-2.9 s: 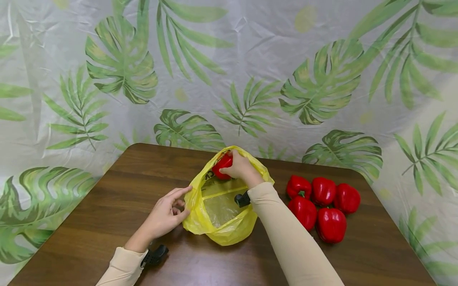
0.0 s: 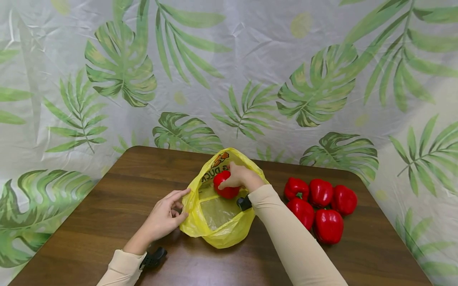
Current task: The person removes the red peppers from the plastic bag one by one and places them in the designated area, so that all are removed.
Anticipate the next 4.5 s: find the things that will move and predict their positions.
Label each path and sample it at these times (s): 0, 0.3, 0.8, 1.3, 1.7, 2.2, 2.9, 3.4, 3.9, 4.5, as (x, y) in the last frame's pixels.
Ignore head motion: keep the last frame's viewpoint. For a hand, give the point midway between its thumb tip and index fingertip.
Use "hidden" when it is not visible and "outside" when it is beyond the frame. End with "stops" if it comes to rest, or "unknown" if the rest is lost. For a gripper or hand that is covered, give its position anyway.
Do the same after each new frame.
red bell pepper: (226, 185) (225, 186) (225, 181) (231, 175) (239, 173) (250, 174) (270, 173) (297, 181) (318, 191) (338, 204)
right hand: (227, 176) (225, 178) (225, 172) (233, 168) (241, 165) (253, 165) (272, 164) (302, 170) (322, 181) (342, 192)

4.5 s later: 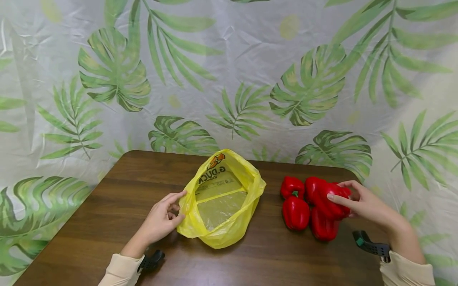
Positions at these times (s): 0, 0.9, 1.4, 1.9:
red bell pepper: (332, 201) (354, 215) (357, 222) (354, 227)
right hand: (336, 189) (361, 204) (363, 210) (356, 216)

